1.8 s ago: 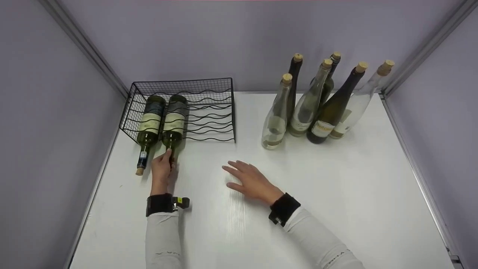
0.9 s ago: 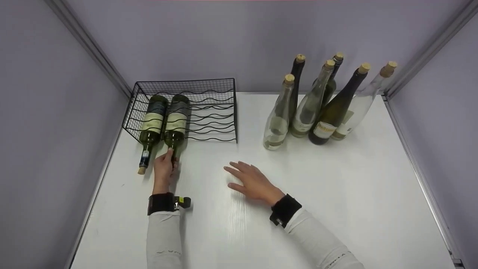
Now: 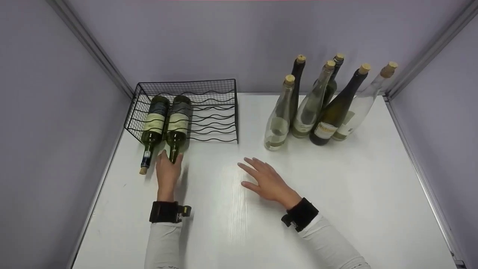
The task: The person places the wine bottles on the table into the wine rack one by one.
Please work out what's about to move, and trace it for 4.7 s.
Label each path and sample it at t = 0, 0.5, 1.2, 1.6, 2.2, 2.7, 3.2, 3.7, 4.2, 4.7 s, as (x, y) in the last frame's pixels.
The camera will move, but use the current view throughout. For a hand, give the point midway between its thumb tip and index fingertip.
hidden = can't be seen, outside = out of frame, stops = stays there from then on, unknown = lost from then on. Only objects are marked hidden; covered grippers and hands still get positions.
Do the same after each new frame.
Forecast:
clear glass bottle with white and gold label: (279, 121) (279, 121) (279, 121) (279, 121) (279, 121) (280, 121) (280, 121) (279, 122) (281, 128) (282, 131)
left hand: (171, 152) (190, 152) (218, 151) (228, 150) (228, 149) (231, 150) (234, 150) (245, 147) (247, 146) (242, 141)
right hand: (239, 174) (249, 172) (263, 164) (272, 156) (283, 139) (280, 131) (279, 127) (279, 128) (278, 133) (280, 135)

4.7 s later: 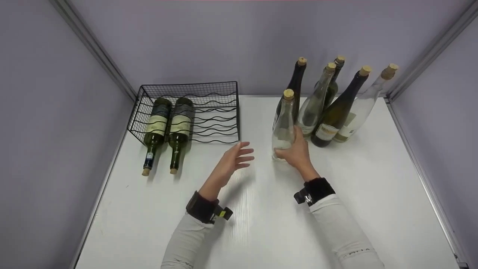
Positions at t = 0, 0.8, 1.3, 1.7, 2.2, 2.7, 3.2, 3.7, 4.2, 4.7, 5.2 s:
clear glass bottle with white and gold label: (283, 132) (271, 143) (271, 154) (270, 163) (267, 168) (265, 169) (263, 169) (257, 168) (243, 166) (232, 166) (221, 165)
left hand: (244, 142) (222, 126) (234, 144) (239, 168) (244, 175) (242, 178) (241, 175) (231, 176) (217, 176) (203, 178) (190, 181)
right hand: (282, 137) (280, 149) (279, 155) (277, 161) (277, 164) (274, 165) (271, 165) (263, 167) (266, 163) (267, 164) (259, 164)

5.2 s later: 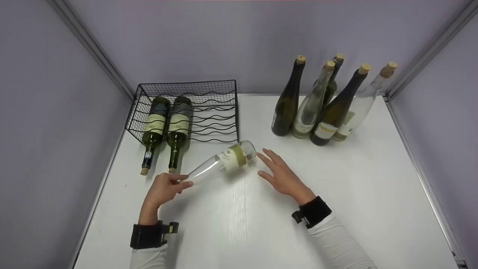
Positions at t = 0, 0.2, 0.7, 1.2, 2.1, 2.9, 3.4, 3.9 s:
clear glass bottle with white and gold label: (220, 164) (213, 164) (204, 158) (199, 151) (199, 140) (196, 135) (198, 132) (200, 130)
left hand: (189, 180) (182, 181) (173, 178) (172, 174) (182, 165) (187, 159) (190, 154) (194, 152)

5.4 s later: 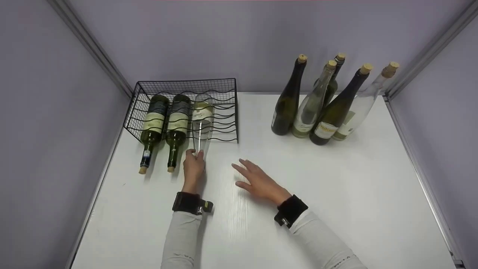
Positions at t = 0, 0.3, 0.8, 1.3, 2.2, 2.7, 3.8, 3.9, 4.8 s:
left hand: (196, 150) (197, 150) (195, 150) (201, 149) (226, 148) (238, 150) (257, 150) (258, 150) unknown
right hand: (233, 174) (234, 176) (238, 175) (242, 174) (262, 165) (277, 159) (318, 142) (321, 141) (335, 124)

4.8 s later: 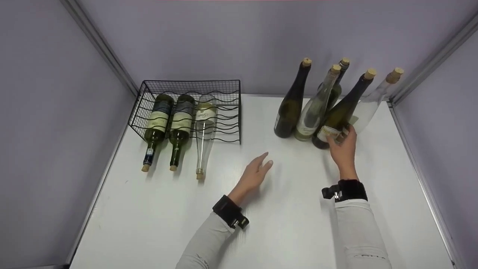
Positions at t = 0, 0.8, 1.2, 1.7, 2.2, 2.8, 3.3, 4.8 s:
dark olive bottle with white and orange label: (341, 115) (341, 115) (341, 116) (339, 118) (339, 120) (340, 128) (333, 133) (302, 157)
right hand: (338, 128) (337, 122) (338, 123) (334, 124) (334, 125) (333, 132) (327, 137) (307, 155)

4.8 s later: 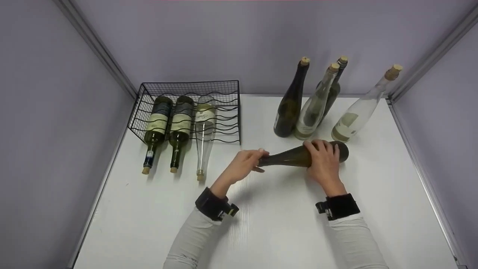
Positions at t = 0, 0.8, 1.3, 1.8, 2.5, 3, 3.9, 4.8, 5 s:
dark olive bottle with white and orange label: (302, 156) (294, 162) (291, 163) (287, 164) (278, 164) (268, 163) (235, 162) (210, 164) (207, 165)
left hand: (266, 154) (271, 169) (270, 173) (269, 174) (254, 175) (242, 174) (206, 177) (180, 180) (176, 179)
right hand: (307, 154) (296, 158) (294, 160) (291, 160) (288, 161) (293, 156) (281, 156) unknown

